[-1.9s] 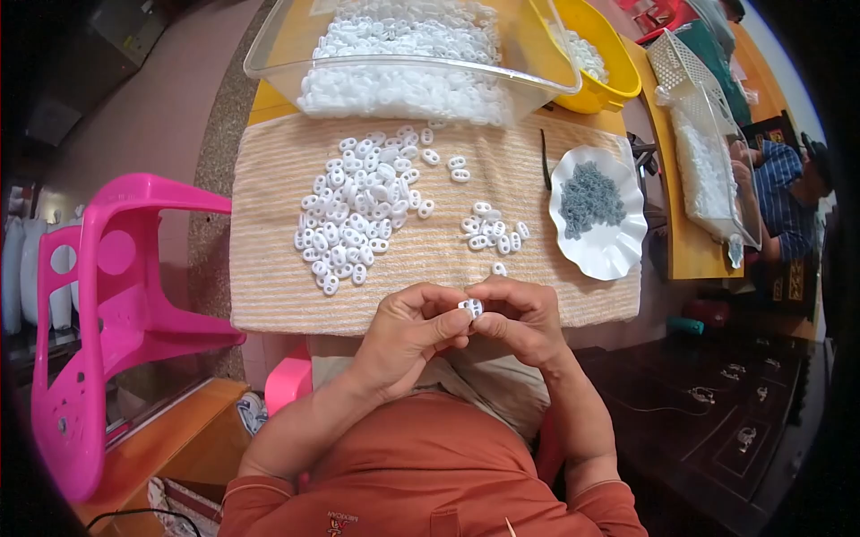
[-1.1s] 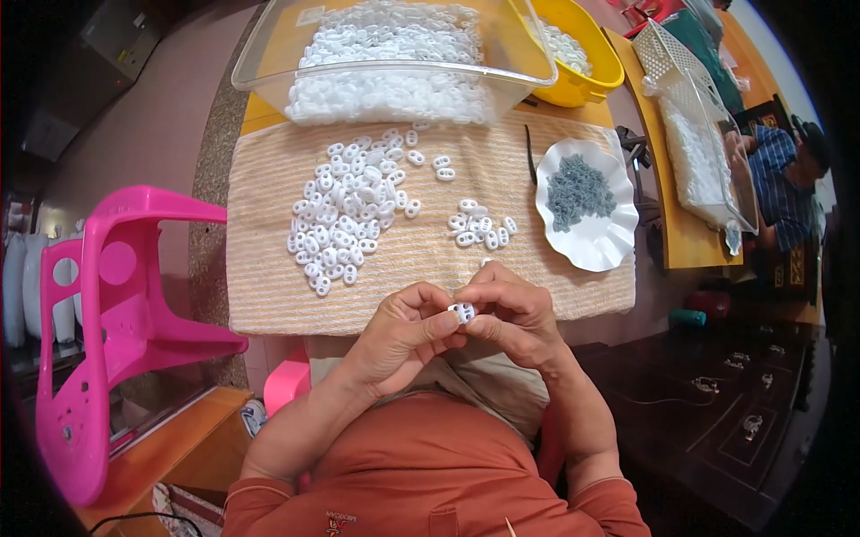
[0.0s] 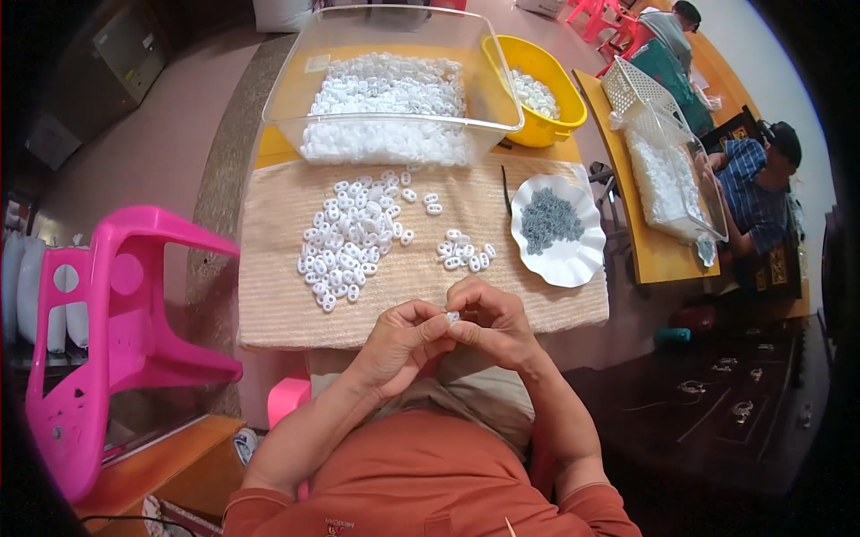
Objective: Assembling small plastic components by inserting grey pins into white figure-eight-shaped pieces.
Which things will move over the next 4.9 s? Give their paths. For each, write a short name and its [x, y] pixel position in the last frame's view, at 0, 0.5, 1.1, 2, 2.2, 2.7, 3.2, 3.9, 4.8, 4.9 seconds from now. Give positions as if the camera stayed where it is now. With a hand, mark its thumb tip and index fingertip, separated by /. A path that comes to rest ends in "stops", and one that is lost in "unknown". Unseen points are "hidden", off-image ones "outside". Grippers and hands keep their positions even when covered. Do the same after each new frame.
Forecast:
white figure-eight plastic piece: [451, 318] [477, 291] hidden hidden hidden hidden hidden hidden hidden hidden
white figure-eight plastic piece: hidden hidden hidden hidden hidden hidden [444, 294] [446, 309] stops
right hand: [452, 330]/[448, 311] [477, 294]/[473, 274] [554, 172]/[554, 169] [478, 289]/[480, 281] [476, 277]/[477, 267] [470, 264]/[470, 257] [459, 287]/[461, 284] [454, 301]/[453, 305] [558, 250]/[563, 238] [554, 248]/[560, 236]

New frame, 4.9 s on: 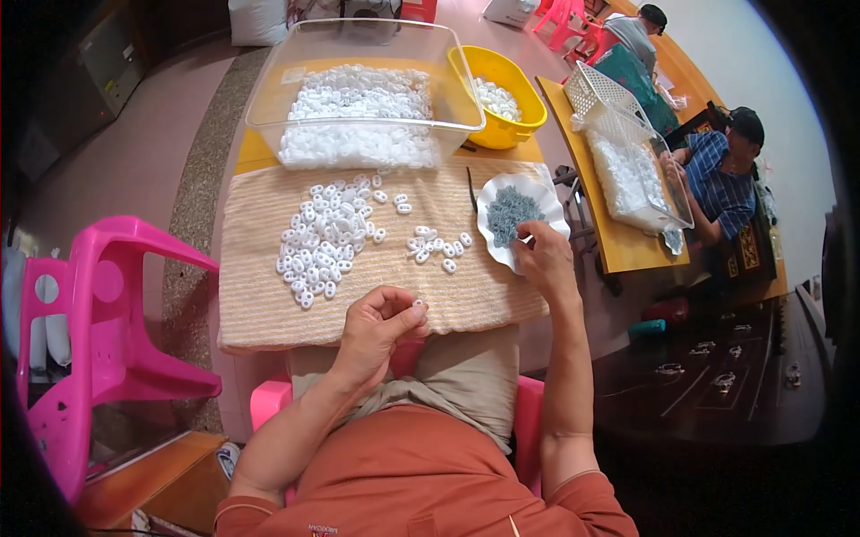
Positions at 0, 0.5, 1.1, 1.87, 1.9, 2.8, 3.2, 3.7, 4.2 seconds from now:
white figure-eight plastic piece: [418, 305] [418, 307] [420, 309] [419, 311] [419, 310] [420, 309] [433, 317] stops
left hand: [417, 309]/[414, 300] [419, 311]/[415, 304] [422, 313]/[417, 305] [422, 313]/[417, 305] [422, 313]/[417, 305] [421, 312]/[416, 306] [427, 318]/[429, 309] [437, 321]/[446, 322] [432, 318]/[436, 318]
right hand: [520, 242]/[525, 230] [520, 241]/[522, 232] [519, 237]/[520, 229] [523, 246]/[523, 238] [523, 247]/[523, 238] [529, 250]/[526, 239] [517, 258]/[516, 253] [449, 326]/[448, 318] [442, 315]/[438, 311]

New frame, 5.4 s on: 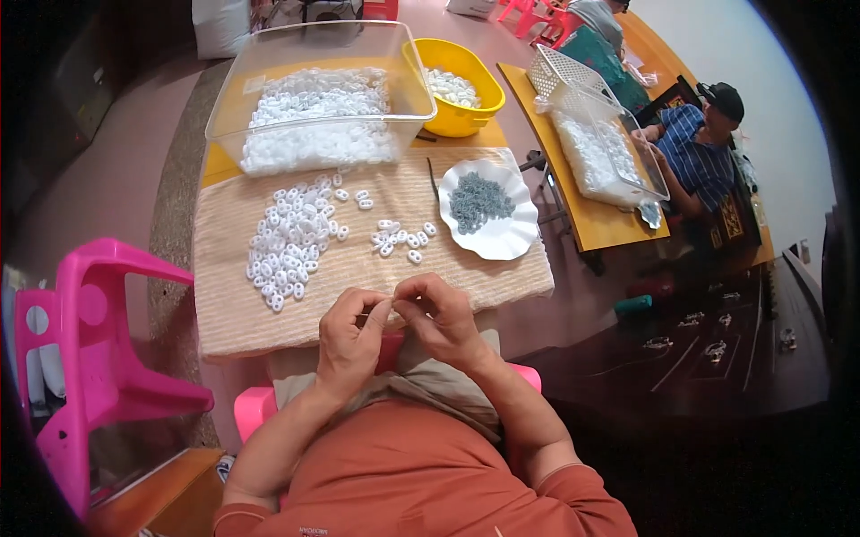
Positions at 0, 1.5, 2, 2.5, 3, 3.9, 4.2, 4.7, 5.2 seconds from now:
right hand: [402, 306]/[404, 294] [403, 297]/[396, 284] [400, 302]/[401, 286] [404, 300]/[403, 290] [400, 303]/[399, 293] [490, 245]/[491, 236] [494, 245]/[493, 235] [403, 307]/[394, 298] [407, 302]/[404, 297]

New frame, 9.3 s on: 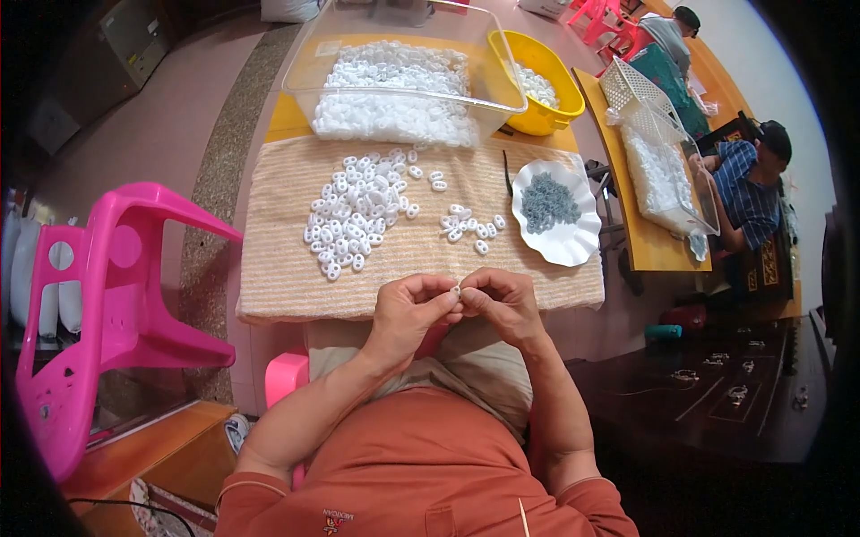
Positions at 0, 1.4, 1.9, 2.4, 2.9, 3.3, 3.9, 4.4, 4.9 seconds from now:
white figure-eight plastic piece: [481, 246] hidden hidden hidden [488, 269] [478, 276] [472, 283] stops
right hand: [466, 292]/[462, 293] [489, 255]/[490, 249] [508, 273]/[497, 260] [498, 263]/[491, 259] [490, 280]/[489, 261] [482, 288]/[472, 267] [478, 291]/[465, 272] [479, 295]/[466, 274] [477, 299]/[462, 277]

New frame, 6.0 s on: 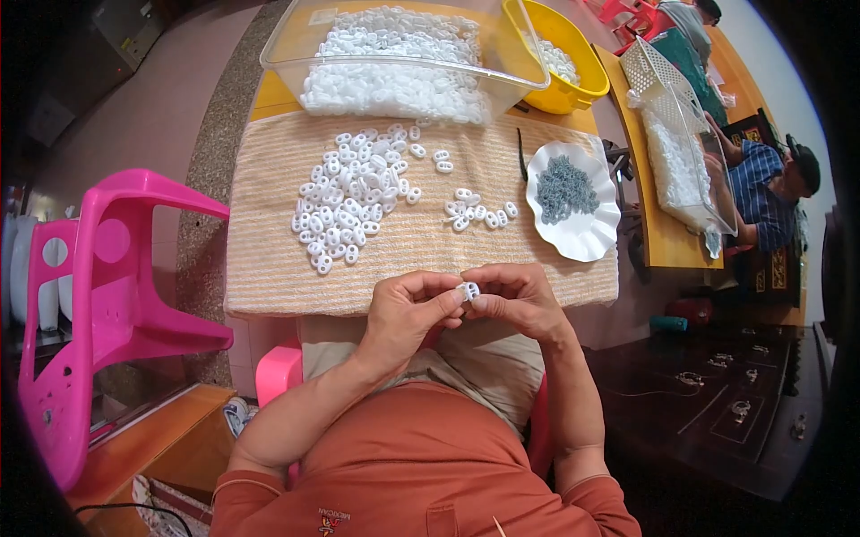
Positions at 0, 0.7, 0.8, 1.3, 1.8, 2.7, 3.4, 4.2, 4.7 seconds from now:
white figure-eight plastic piece: [462, 291] [464, 295] [465, 295] [467, 297] [467, 294] [468, 304] [474, 299] [564, 199] hidden
white figure-eight plastic piece: [472, 290] [471, 293] [471, 293] [472, 296] [471, 293] [469, 304] [474, 299] [564, 199] hidden
right hand: [477, 302]/[462, 277] [474, 306]/[462, 281] [474, 307]/[462, 283] [474, 308]/[464, 283] [471, 307]/[462, 281] [467, 316]/[460, 290] [472, 310]/[467, 297] [563, 196]/[561, 191] [592, 86]/[592, 79]

